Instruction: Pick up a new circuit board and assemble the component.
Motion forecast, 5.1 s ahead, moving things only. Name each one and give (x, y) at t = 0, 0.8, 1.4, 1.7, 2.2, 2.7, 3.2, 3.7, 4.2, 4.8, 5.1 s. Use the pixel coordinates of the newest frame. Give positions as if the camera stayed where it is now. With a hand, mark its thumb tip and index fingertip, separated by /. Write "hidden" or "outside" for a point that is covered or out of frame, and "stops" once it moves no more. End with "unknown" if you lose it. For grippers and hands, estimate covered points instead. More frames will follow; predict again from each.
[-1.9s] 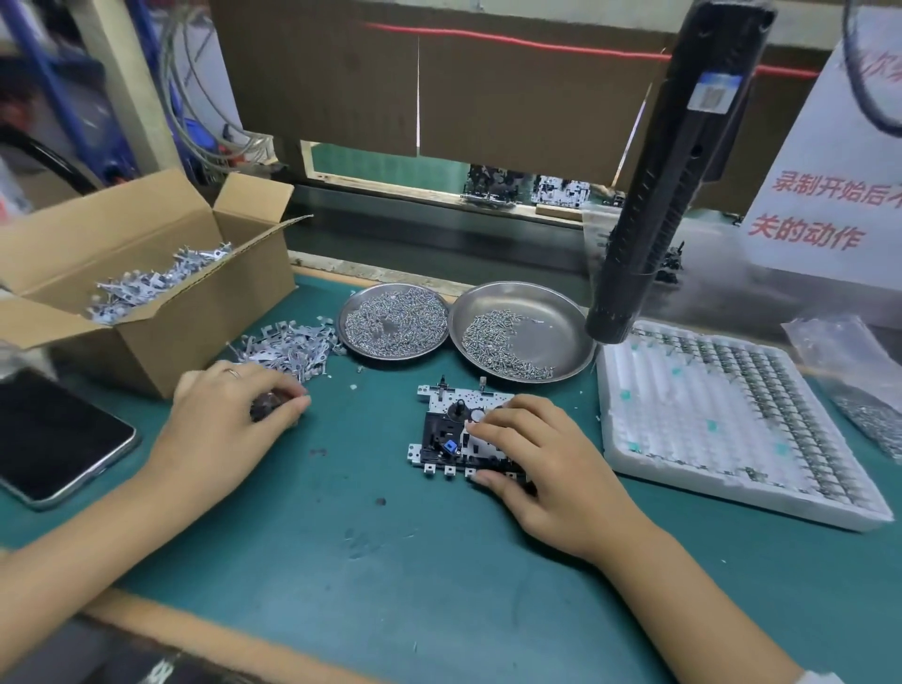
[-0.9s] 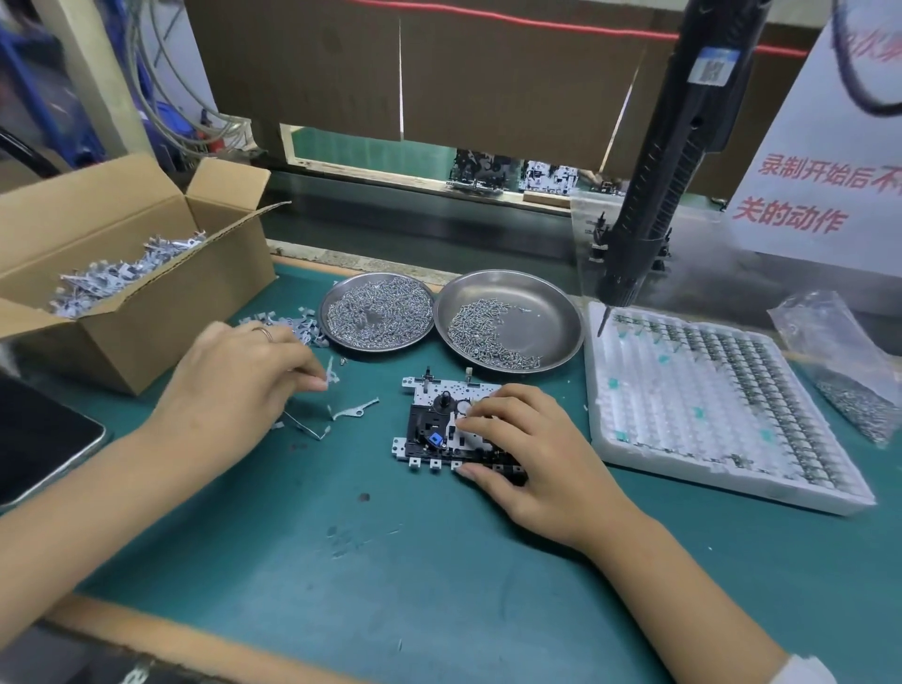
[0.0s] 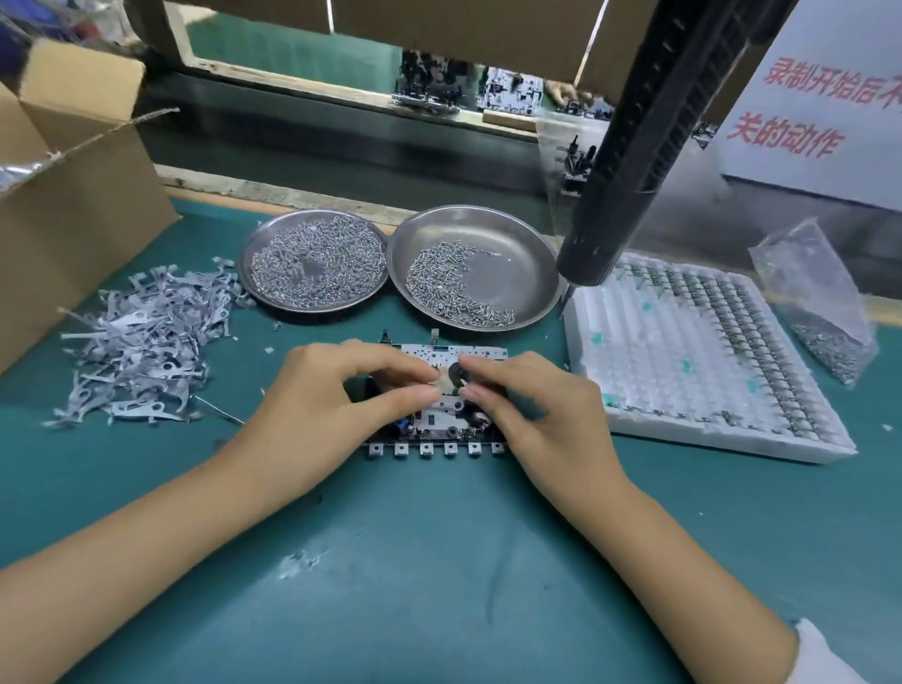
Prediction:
small flat metal lever: (443, 384) (434, 404) (438, 409) (434, 411) (434, 411) (434, 411) (434, 411) (434, 411) (434, 411) hidden hidden
left hand: (438, 396)/(446, 377) (427, 418)/(443, 391) (434, 416)/(449, 368) (429, 380)/(435, 350) (339, 280)/(343, 271) (329, 268)/(333, 252) (393, 281)/(391, 256) (432, 306)/(432, 269) (434, 310)/(435, 282) (478, 329)/(476, 286) (498, 347)/(492, 301)
right hand: (470, 386)/(459, 352) (450, 423)/(437, 392) (492, 371)/(473, 361) (501, 362)/(481, 344) (498, 363)/(476, 349) (498, 356)/(477, 339) (483, 305)/(470, 288) (483, 292)/(471, 265) (476, 306)/(471, 284) (487, 310)/(491, 281) (497, 339)/(497, 309)

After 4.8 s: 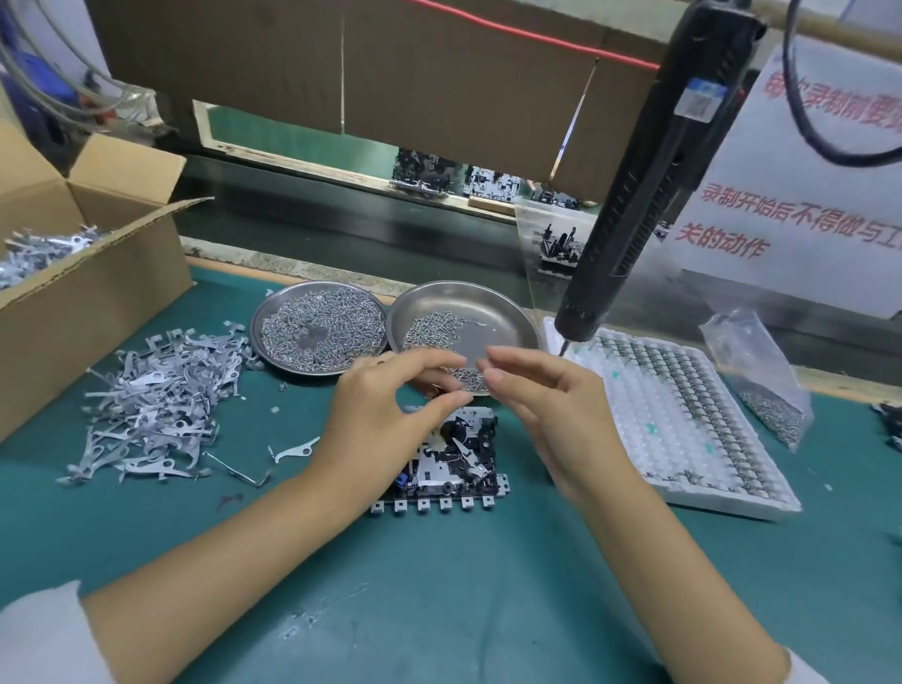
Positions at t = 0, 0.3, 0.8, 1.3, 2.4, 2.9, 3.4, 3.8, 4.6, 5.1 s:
small green and metal component: hidden hidden hidden hidden (709, 411) (620, 409) (495, 406) (494, 408) (448, 444) (428, 479)
left hand: (473, 395)/(473, 358) (491, 412)/(487, 372) (493, 414)/(486, 371) (499, 420)/(495, 377) (479, 402)/(482, 382) (492, 417)/(501, 395) (501, 416)/(495, 391) (495, 421)/(497, 401) (447, 431)/(452, 393) (415, 402)/(426, 403)
right hand: (481, 379)/(485, 354) (490, 404)/(490, 378) (489, 410)/(485, 385) (496, 421)/(491, 397) (731, 428)/(687, 407) (537, 422)/(533, 405) (495, 420)/(494, 390) (496, 416)/(493, 390) (458, 461)/(448, 440) (434, 489)/(429, 480)

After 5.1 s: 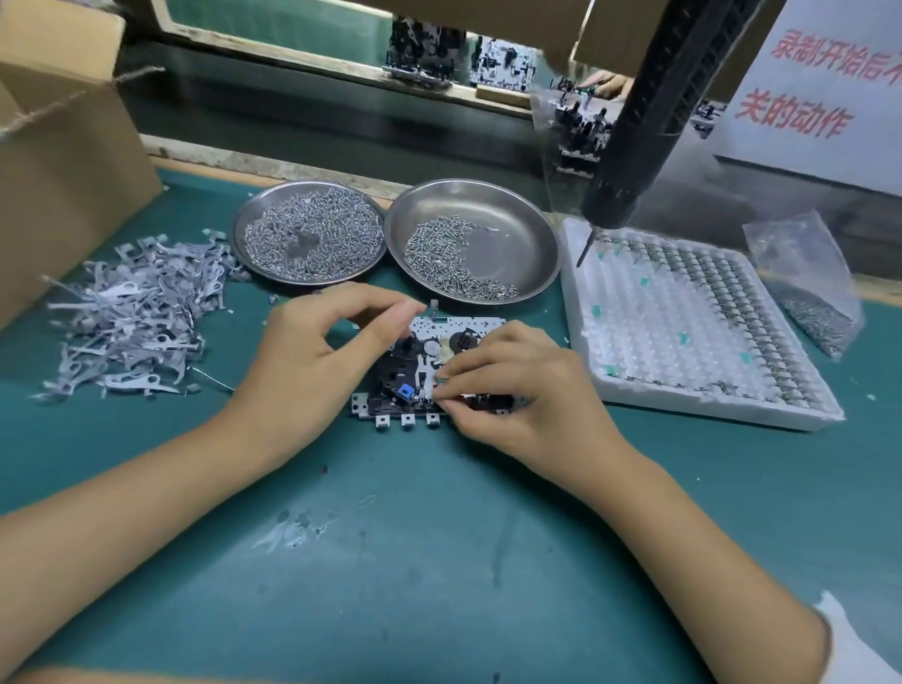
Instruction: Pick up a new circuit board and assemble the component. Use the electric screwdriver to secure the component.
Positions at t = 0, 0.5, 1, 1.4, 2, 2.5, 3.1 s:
black electric screwdriver: (681, 59) (681, 59) (681, 59) (662, 47) (608, 123) (597, 138) (629, 138)
left hand: (416, 305)/(430, 307) (447, 408)/(451, 364) (448, 406)/(452, 376) stops
right hand: (442, 401)/(436, 392) (446, 405)/(436, 383) (611, 221)/(674, 154) (575, 43)/(664, 6) (490, 180)/(526, 183) (481, 191)/(519, 193) (504, 187)/(545, 181)

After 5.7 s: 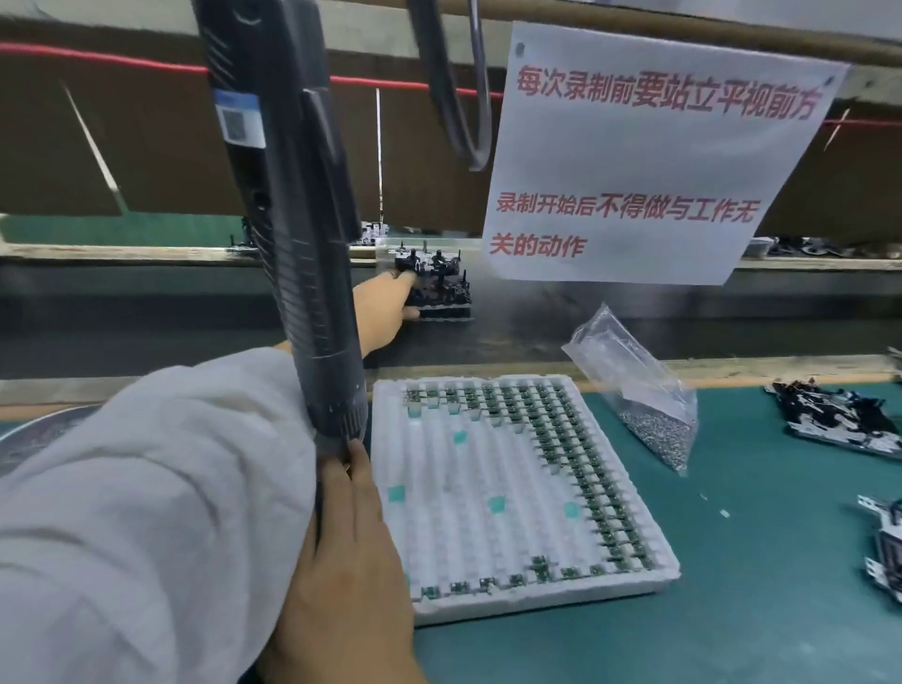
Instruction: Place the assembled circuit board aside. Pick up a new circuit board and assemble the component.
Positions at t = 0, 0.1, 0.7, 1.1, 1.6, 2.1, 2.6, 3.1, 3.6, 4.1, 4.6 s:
black and silver circuit board mechanism: hidden (432, 279) (394, 289) (128, 471) (156, 664) (136, 658) (193, 624) (178, 621) (180, 625) (196, 619) (192, 627)
small flat metal lever: (7, 668) (7, 668) (7, 668) (7, 668) (7, 668) (147, 627) (246, 592) (224, 624) (218, 618) (229, 627) (224, 631)

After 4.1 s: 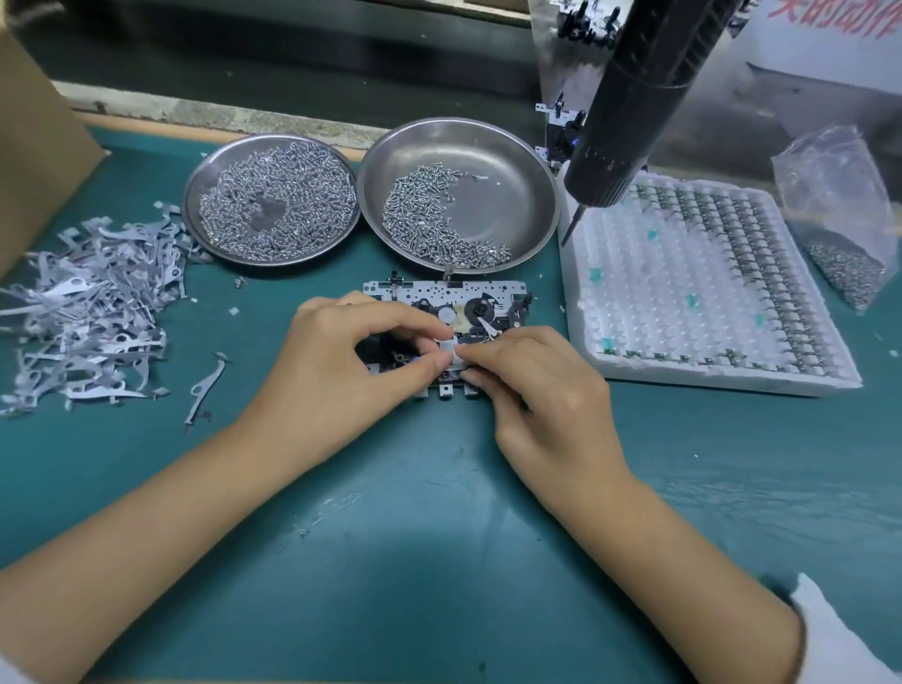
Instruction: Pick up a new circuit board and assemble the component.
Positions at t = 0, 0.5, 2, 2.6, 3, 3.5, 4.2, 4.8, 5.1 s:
left hand: (447, 358)/(456, 332) (452, 355)/(463, 317) (277, 179)/(282, 221) (399, 261)/(398, 231) (413, 265)/(407, 240) (421, 269)/(412, 241) (442, 278)/(423, 230) (453, 295)/(444, 246) (456, 295)/(450, 250)
right hand: (484, 359)/(463, 343) (498, 338)/(482, 323) (499, 330)/(483, 305) (449, 240)/(439, 224) (454, 229)/(442, 212) (468, 231)/(452, 214) (453, 270)/(457, 231) (467, 300)/(461, 269) (470, 297)/(464, 266)

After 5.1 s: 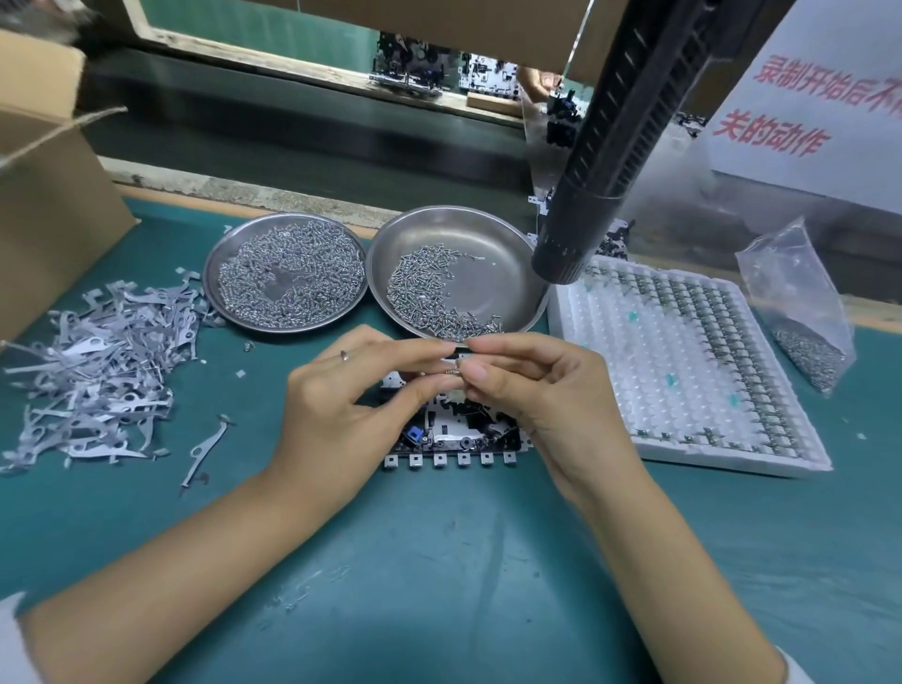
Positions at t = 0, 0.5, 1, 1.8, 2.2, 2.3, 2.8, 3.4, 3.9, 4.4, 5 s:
small green and metal component: hidden hidden hidden hidden hidden (621, 251) (492, 381) (479, 383) (479, 387) (473, 399) (448, 432)
left hand: (454, 371)/(451, 332) (463, 385)/(457, 342) (453, 364)/(451, 347) (438, 351)/(438, 335) (441, 357)/(444, 330) (447, 361)/(452, 336) (470, 386)/(480, 361) (467, 391)/(475, 371) (471, 396)/(478, 367) (477, 401)/(468, 348) (414, 354)/(432, 342)
right hand: (468, 376)/(463, 346) (467, 392)/(464, 356) (580, 348)/(585, 331) (618, 265)/(604, 268) (625, 258)/(614, 268) (634, 257)/(619, 267) (493, 401)/(492, 363) (484, 397)/(481, 370) (485, 393)/(476, 367) (478, 406)/(469, 379) (453, 432)/(447, 420)

